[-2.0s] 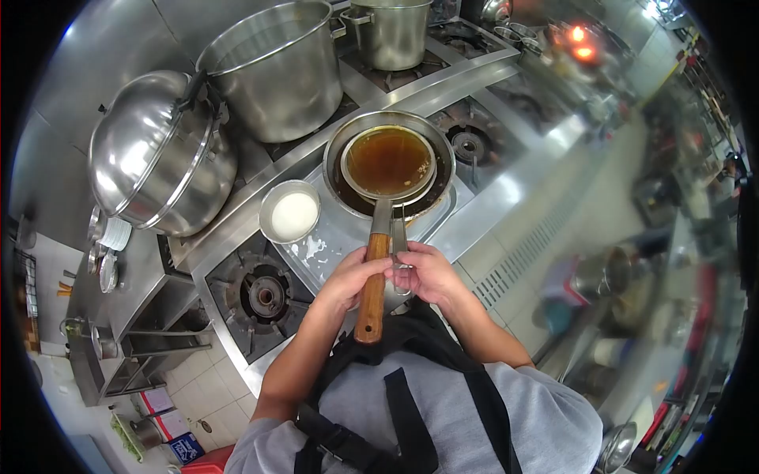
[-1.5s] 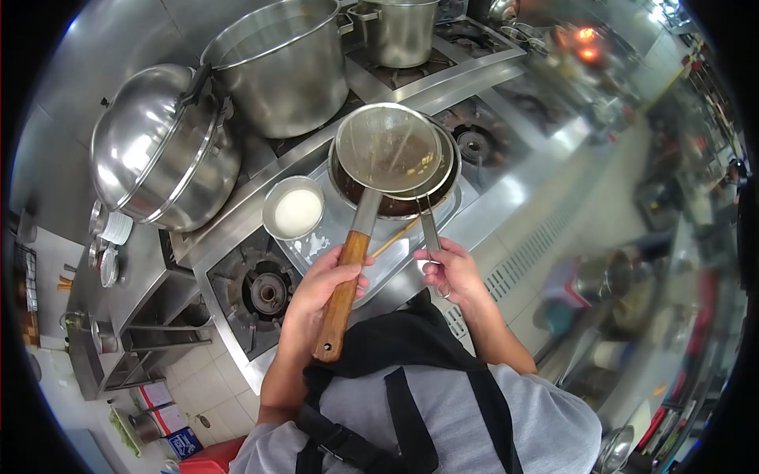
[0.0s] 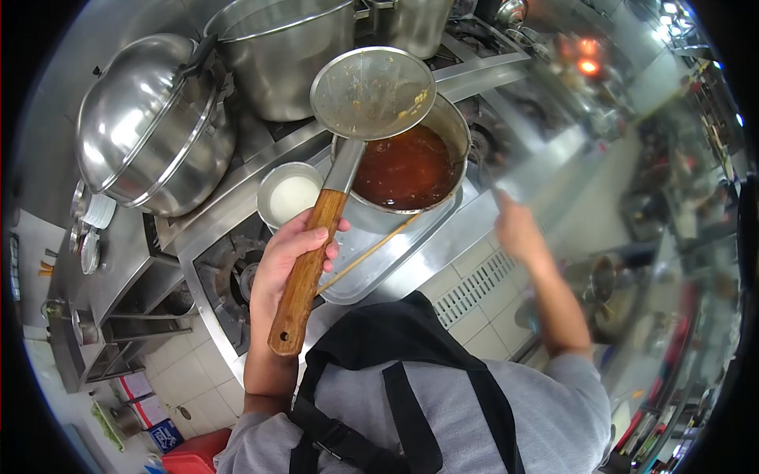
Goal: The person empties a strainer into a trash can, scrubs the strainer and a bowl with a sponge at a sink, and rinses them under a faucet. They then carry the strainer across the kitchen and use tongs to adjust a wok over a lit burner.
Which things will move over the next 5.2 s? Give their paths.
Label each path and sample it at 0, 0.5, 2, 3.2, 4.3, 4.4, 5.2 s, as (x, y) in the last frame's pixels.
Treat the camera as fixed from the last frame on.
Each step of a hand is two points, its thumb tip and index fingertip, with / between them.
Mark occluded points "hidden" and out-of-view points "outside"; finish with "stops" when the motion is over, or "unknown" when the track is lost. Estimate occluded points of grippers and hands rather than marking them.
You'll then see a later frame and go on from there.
mesh strainer with wooden handle: (371, 100) (371, 98) (376, 109) (334, 125) (401, 156) (398, 154) (382, 168)
mesh strainer with metal handle: (444, 145) (437, 148) (404, 157) (449, 130) (405, 153) (402, 150) (390, 159)
left hand: (324, 227)/(338, 206) (325, 225)/(339, 205) (332, 243)/(338, 219) (325, 267)/(322, 242) (375, 267)/(381, 252) (374, 267)/(380, 253) (382, 284)/(389, 263)
right hand: (504, 213)/(503, 193) (506, 212)/(496, 206) (464, 246)/(451, 236) (495, 242)/(487, 224) (406, 259)/(395, 253) (405, 259)/(394, 254) (403, 253)/(403, 257)

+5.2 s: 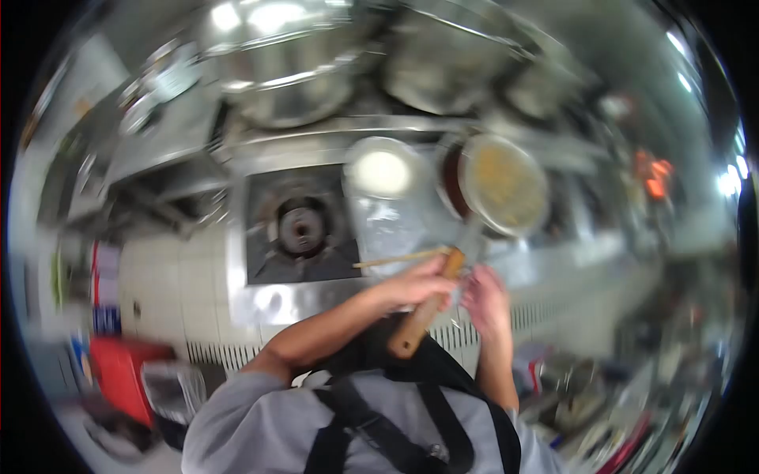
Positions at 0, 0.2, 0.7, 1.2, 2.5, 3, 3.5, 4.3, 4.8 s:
mesh strainer with wooden handle: (500, 190) (512, 199) (511, 187) (247, 131) (159, 401) (158, 403) (156, 406) (135, 413) (75, 338)
mesh strainer with metal handle: (505, 186) (508, 206) (513, 208) (127, 335) (153, 401) (153, 398) (154, 396) (127, 404) (70, 332)
left hand: (456, 282)/(463, 268) (470, 298)/(481, 279) (483, 286)/(484, 264) (260, 444)/(246, 409) (178, 419)/(176, 421) (181, 425)/(177, 427) (179, 429)/(175, 430) (158, 437)/(153, 431) (97, 354)/(94, 349)
right hand: (478, 265)/(474, 269) (490, 271)/(483, 277) (515, 272)/(510, 279) (313, 419)/(321, 426) (170, 406)/(169, 399) (172, 403)/(172, 398) (176, 410)/(176, 403) (154, 415)/(154, 414) (96, 348)/(97, 347)

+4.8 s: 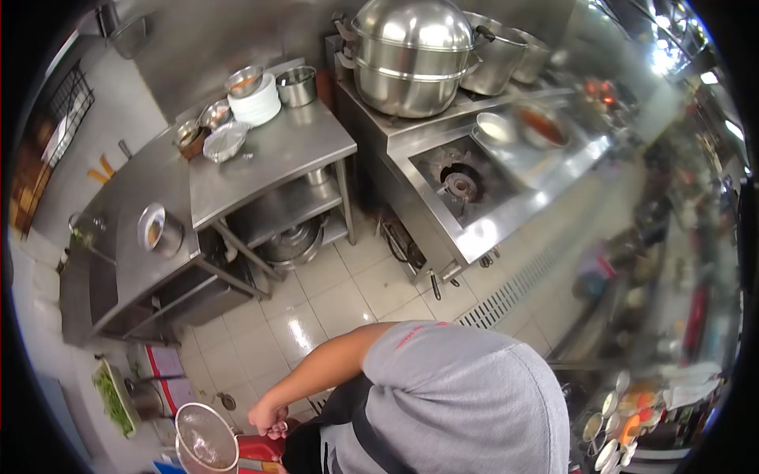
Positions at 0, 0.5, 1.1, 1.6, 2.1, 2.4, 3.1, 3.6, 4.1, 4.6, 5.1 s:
mesh strainer with wooden handle: (204, 448) (111, 371) (93, 298) (119, 270) (124, 262) stops
mesh strainer with metal handle: (206, 436) (110, 356) (83, 290) (106, 263) (115, 258) (119, 257) (133, 260) (115, 256) (108, 254) stops
blue sponge: (153, 231) (153, 231) (153, 231) (153, 231) (152, 221) (169, 224) (167, 229) (132, 204) (110, 290) (117, 286) (103, 284)
left hand: (260, 448)/(246, 446) (167, 407)/(162, 398) (100, 325)/(103, 321) (104, 296)/(109, 298) (105, 292)/(105, 288) (117, 302)/(117, 296) (125, 304)/(123, 298) (116, 284)/(119, 282) (100, 284)/(103, 280) (100, 280)/(110, 279) (107, 272)/(114, 276)
right hand: (265, 434)/(268, 431) (161, 383)/(161, 382) (100, 311)/(102, 313) (101, 289)/(104, 297) (142, 218)/(148, 210) (155, 232)/(168, 222) (158, 237)/(160, 215) (121, 212)/(129, 198) (106, 287)/(108, 282) (112, 283)/(116, 283) (94, 280)/(98, 278)

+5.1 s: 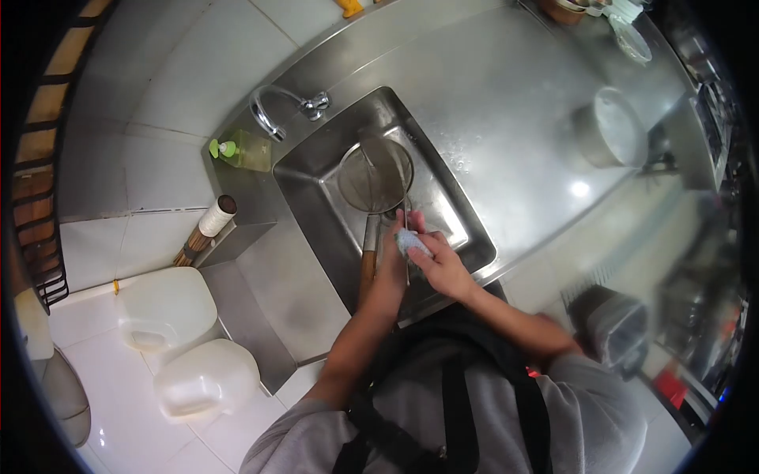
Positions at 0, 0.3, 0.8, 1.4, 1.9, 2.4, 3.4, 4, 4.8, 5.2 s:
mesh strainer with metal handle: (382, 173) (374, 164) (372, 174) (376, 169) (379, 184) (346, 188) (385, 223) (379, 218) (372, 169) (359, 175)
blue sponge: (410, 243) (384, 249) (379, 257) (607, 112) (557, 114) (465, 126) (340, 188) (336, 169) (318, 181) (300, 196)
round steel bowl of soapy water: (611, 130) (611, 130) (611, 130) (609, 128) (592, 127) (539, 131) stops
left hand: (399, 212)/(416, 213) (349, 217)/(395, 202) (336, 212)/(376, 197) (368, 187)/(371, 200) (378, 223)/(368, 230) (343, 231)/(349, 232) (370, 255)/(365, 246) (354, 245)/(352, 241) (337, 212)/(339, 207) (327, 218)/(333, 222)
right hand: (413, 249)/(408, 238) (395, 254)/(388, 240) (389, 267)/(381, 254) (614, 116)/(619, 108) (581, 127)/(578, 113) (474, 145)/(464, 111) (347, 193)/(338, 180) (342, 174)/(335, 163) (322, 212)/(303, 191) (305, 195)/(297, 172)

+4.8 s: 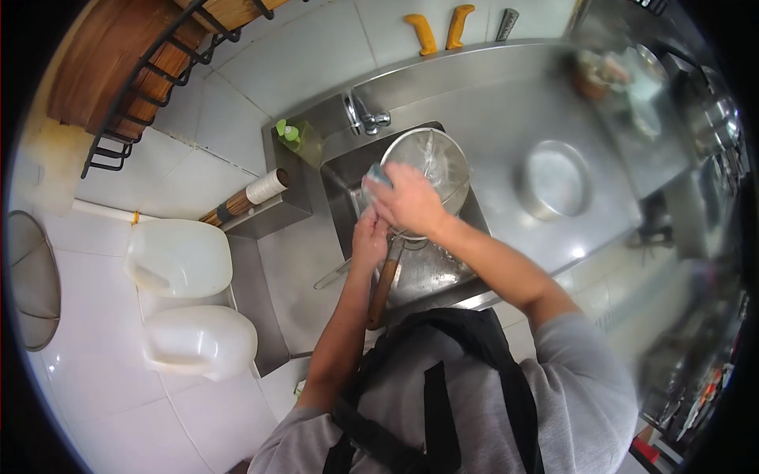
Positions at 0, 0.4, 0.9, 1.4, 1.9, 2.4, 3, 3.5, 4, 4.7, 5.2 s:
mesh strainer with metal handle: (425, 180) (412, 183) (394, 182) (397, 183) (408, 176) (409, 170) (405, 175) (403, 188) (425, 187) (412, 194) (410, 186)
blue sponge: (378, 178) (362, 184) (402, 153) (422, 135) (384, 200) (402, 206) (440, 201) (458, 184) (477, 166) (453, 153) (462, 153)
left hand: (387, 209)/(387, 206) (376, 212)/(379, 218) (365, 208)/(364, 222) (358, 210)/(361, 202) (367, 197)/(374, 194) (377, 188)/(382, 187) (364, 193)/(370, 189) (353, 206)/(361, 203) (377, 196)/(391, 197) (365, 204)/(371, 206) (361, 197)/(367, 198)
right hand: (381, 201)/(370, 179) (371, 182)/(370, 162) (408, 159)/(410, 139) (426, 140)/(429, 133) (393, 196)/(390, 188) (406, 218)/(398, 207) (432, 206)/(436, 197) (554, 157)/(562, 155) (476, 173)/(482, 152) (448, 163)/(448, 151) (458, 161)/(461, 144)

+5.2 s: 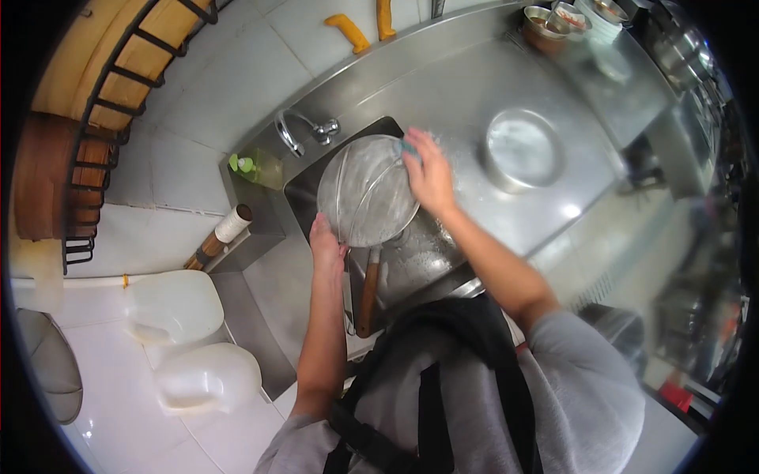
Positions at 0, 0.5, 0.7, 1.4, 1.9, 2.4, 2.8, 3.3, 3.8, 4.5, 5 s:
mesh strainer with metal handle: (369, 191) (367, 194) (377, 201) (389, 205) (387, 206) (383, 205) (383, 216) (383, 208) (378, 205) stops
blue sponge: (409, 148) (384, 131) (382, 130) (385, 143) (395, 193) (384, 195) (388, 218) (377, 194) (355, 217) (354, 204) (392, 144)
left hand: (322, 213)/(330, 212) (314, 214)/(323, 208) (316, 222)/(327, 218) (341, 218)/(345, 224) (341, 223)/(347, 230) (341, 220)/(347, 229) (344, 227)/(349, 234) (352, 218)/(352, 225) (342, 217)/(345, 225) (339, 219)/(342, 225) (333, 223)/(339, 228)
right hand: (406, 157)/(407, 139) (387, 131)/(387, 121) (383, 136)/(380, 127) (389, 151)/(384, 134) (407, 192)/(396, 183) (396, 199)/(393, 193) (394, 220)/(390, 210) (392, 201)/(383, 195) (367, 219)/(357, 209) (367, 207)/(358, 197) (394, 153)/(392, 142)

